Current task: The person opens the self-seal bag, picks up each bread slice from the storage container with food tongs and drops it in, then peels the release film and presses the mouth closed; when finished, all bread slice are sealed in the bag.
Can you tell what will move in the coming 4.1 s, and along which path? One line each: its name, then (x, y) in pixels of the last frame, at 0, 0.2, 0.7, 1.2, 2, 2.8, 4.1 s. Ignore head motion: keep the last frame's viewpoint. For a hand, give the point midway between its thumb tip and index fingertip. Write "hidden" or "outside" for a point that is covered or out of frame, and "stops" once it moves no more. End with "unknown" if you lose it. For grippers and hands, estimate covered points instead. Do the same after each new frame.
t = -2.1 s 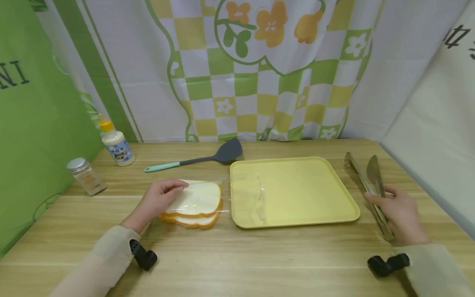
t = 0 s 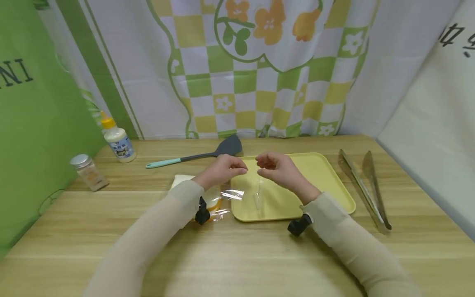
right hand: (260, 165) (257, 168) (257, 172) (256, 173) (251, 169) (254, 168) (255, 171)

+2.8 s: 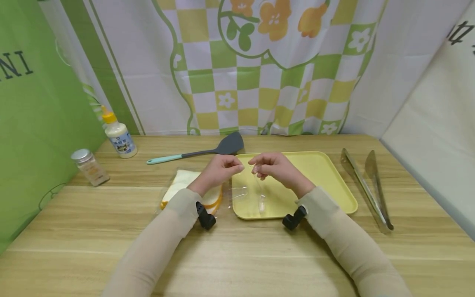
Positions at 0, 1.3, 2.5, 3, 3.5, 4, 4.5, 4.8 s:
clear self-seal bag with bread slices: (212, 196) (211, 195) (208, 189) (207, 188) (206, 187) stops
thin clear release film strip: (261, 193) (261, 193) (283, 176) (291, 176) (298, 175) (305, 178) (295, 201) (299, 220)
left hand: (246, 169) (246, 165) (227, 153) (225, 151) (220, 149) stops
right hand: (256, 166) (257, 169) (314, 165) (333, 165) (351, 168) (369, 167) (348, 192) (341, 215)

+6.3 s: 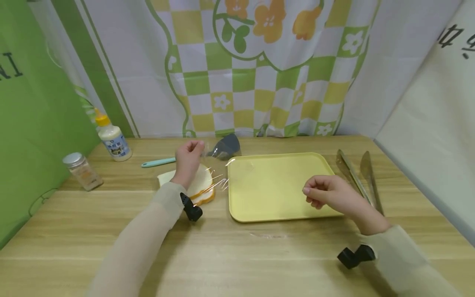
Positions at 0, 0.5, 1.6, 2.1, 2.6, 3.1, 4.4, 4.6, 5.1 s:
clear self-seal bag with bread slices: (199, 181) (188, 173) (194, 167) (205, 169) (210, 177) (212, 184) (236, 193) stops
left hand: (207, 143) (186, 122) (176, 96) (190, 96) (196, 100) (184, 111) (173, 147) (175, 146) (179, 147)
right hand: (307, 192) (297, 190) (283, 166) (270, 129) (287, 135) (290, 139) (303, 140) (301, 140) (298, 141)

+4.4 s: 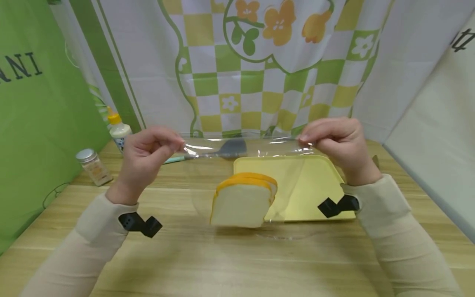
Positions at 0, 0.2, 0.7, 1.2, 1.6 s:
left hand: (184, 144) (186, 144) (189, 145) (193, 143) (196, 128)
right hand: (311, 141) (309, 141) (306, 142) (304, 141) (274, 126)

